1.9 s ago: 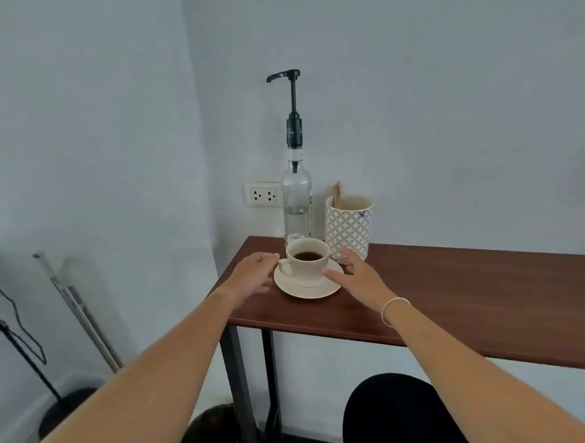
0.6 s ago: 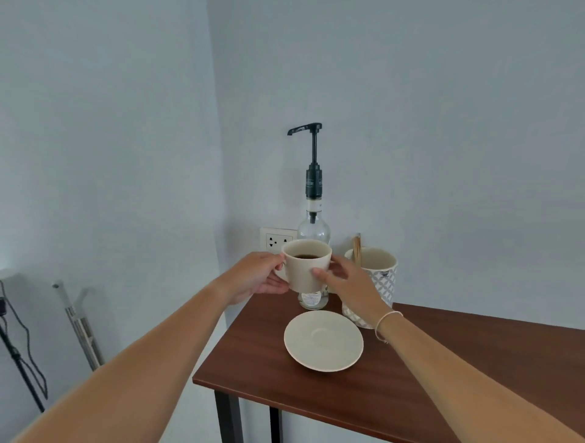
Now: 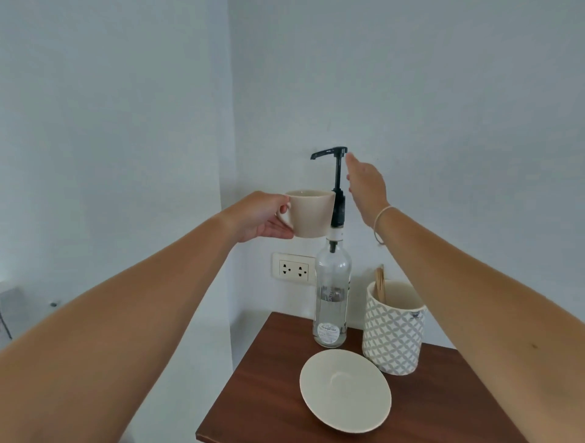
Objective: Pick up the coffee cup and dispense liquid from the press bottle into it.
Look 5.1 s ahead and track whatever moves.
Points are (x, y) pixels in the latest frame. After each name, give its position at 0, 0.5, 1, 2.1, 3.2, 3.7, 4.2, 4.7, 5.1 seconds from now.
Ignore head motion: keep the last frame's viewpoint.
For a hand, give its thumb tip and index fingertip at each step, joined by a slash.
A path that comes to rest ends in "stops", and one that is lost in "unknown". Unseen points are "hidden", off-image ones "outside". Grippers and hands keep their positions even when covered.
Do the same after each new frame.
cream coffee cup: (310, 214) (304, 189) (303, 183) (303, 184) (305, 190) stops
black bottle pump head: (334, 151) (329, 152) (328, 152) (327, 154) (327, 162) stops
left hand: (288, 201)/(283, 212) (284, 178)/(279, 185) (283, 174)/(278, 181) (280, 173)/(276, 182) (283, 178)/(279, 187) (284, 181)/(280, 189) (286, 176)/(282, 185) stops
right hand: (349, 154)/(344, 174) (329, 146)/(330, 161) (329, 146)/(326, 156) (330, 147)/(329, 156) (330, 154)/(332, 165) stops

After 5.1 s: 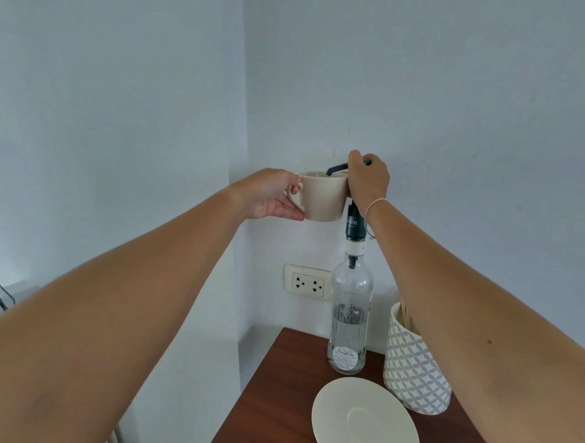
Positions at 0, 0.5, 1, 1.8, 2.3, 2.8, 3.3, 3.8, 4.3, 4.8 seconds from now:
cream coffee cup: (324, 196) (326, 198) (326, 198) (325, 203) (325, 203) (325, 205) (325, 205) (325, 204) (325, 213) (340, 258)
black bottle pump head: (348, 165) (349, 171) (348, 173) (351, 166) (350, 166) (349, 171) (348, 172) (352, 159) stops
left hand: (299, 184)/(295, 192) (303, 184)/(299, 194) (301, 186)/(298, 196) (301, 193)/(296, 201) (301, 191)/(296, 201) (301, 191)/(296, 201) (301, 194)/(296, 203) (300, 192)/(295, 201) (300, 201)/(294, 211) (312, 244)/(307, 258)
right hand: (354, 155)/(356, 169) (355, 160)/(359, 173) (353, 163)/(355, 171) (354, 160)/(355, 170) (356, 158)/(355, 168) (355, 163)/(356, 173) (355, 164)/(355, 174) (356, 147)/(351, 165) (361, 159)/(369, 177) (352, 248)/(350, 233)

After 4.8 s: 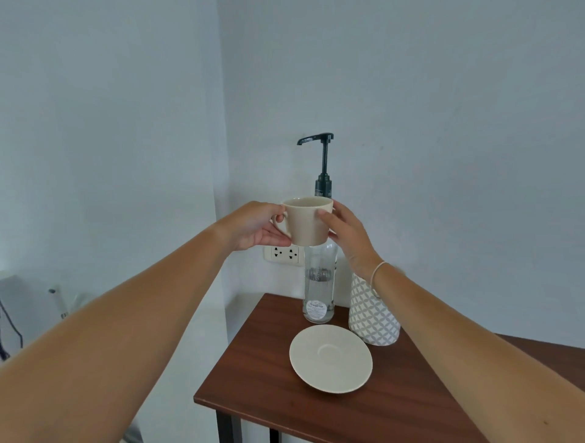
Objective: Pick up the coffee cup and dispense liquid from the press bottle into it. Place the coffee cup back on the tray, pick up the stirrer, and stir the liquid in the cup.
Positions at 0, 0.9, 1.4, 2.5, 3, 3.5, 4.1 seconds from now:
cream coffee cup: (308, 221) (331, 326) (331, 338) stops
wooden stirrer: hidden hidden hidden hidden hidden (379, 246) (351, 269)
left hand: (285, 211)/(281, 221) (311, 318)/(310, 333) (311, 335)/(309, 346) (312, 335)/(315, 347) stops
right hand: (317, 213)/(316, 202) (336, 333)/(343, 308) (336, 348)/(346, 318) (382, 256)/(377, 264) (366, 249)/(374, 266) (382, 239)/(380, 244) (356, 255)/(355, 251)

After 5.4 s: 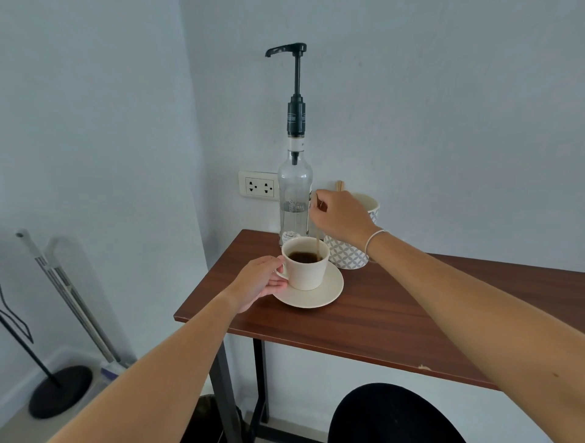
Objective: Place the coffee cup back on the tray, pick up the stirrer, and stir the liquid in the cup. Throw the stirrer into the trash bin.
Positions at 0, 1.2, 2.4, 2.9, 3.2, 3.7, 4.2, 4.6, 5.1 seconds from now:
wooden stirrer: (317, 228) (306, 229) (299, 227) (309, 227) (300, 227) (313, 226) (317, 229) (327, 236) (342, 250)
right hand: (315, 206)/(319, 216) (306, 207)/(306, 216) (301, 205)/(301, 215) (313, 203)/(314, 216) (304, 204)/(302, 213) (316, 203)/(317, 213) (320, 207)/(322, 216) (359, 211)/(352, 213) (377, 237)/(371, 237)

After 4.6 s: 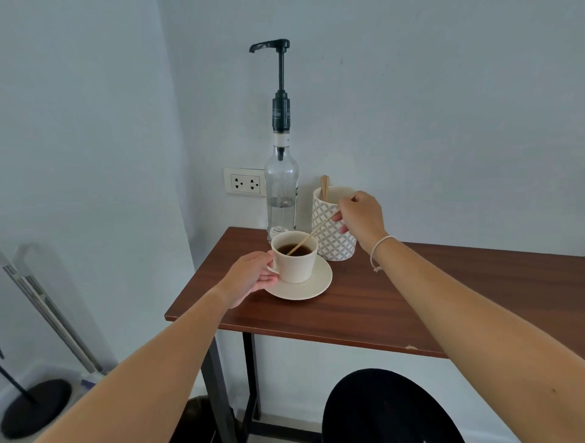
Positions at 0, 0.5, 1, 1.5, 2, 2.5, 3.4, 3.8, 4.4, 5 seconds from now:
wooden stirrer: (316, 229) (330, 242) (325, 240) (267, 230) (168, 249) (142, 290) (158, 351) (152, 357) hidden hidden
left hand: (274, 255)/(274, 267) (275, 255)/(274, 267) (264, 251)/(260, 253) (171, 254)/(177, 259) (118, 244)/(127, 227) (144, 259)/(161, 236) (152, 257)/(174, 248) (152, 256)/(175, 249) (152, 260)/(173, 247) (138, 257)/(148, 235)
right hand: (346, 204)/(339, 205) (364, 228)/(358, 228) (369, 231)/(359, 231) (314, 217)/(304, 216) (187, 224)/(182, 231) (148, 267)/(154, 273) (166, 335)/(167, 342) (162, 340)/(164, 347) (150, 316)/(156, 318) (137, 276)/(138, 280)

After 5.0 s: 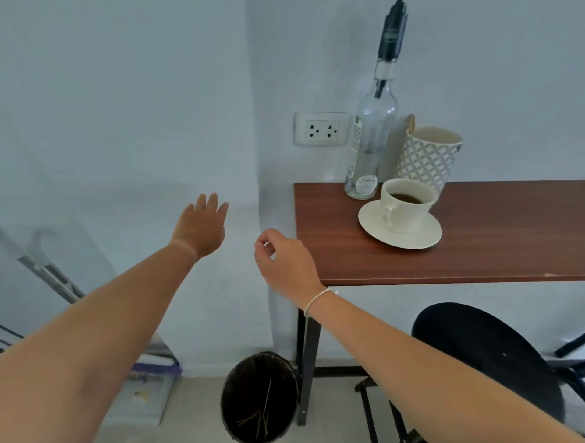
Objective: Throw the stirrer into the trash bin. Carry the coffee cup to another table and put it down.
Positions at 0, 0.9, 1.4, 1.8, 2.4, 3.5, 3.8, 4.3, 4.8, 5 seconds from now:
cream coffee cup: (406, 206) (406, 206) (406, 206) (409, 207) (404, 206) outside hidden hidden hidden hidden
cream saucer: (399, 225) (399, 225) (402, 228) (405, 228) (400, 228) outside hidden hidden hidden hidden
left hand: (220, 224)/(222, 199) (360, 200)/(355, 215) (367, 224)/(366, 223) (391, 238)/(368, 229) (385, 239)/(365, 229) outside unknown
right hand: (261, 242)/(258, 247) (454, 186)/(445, 193) (425, 211)/(418, 216) (422, 219)/(412, 212) (416, 219)/(405, 213) outside unknown

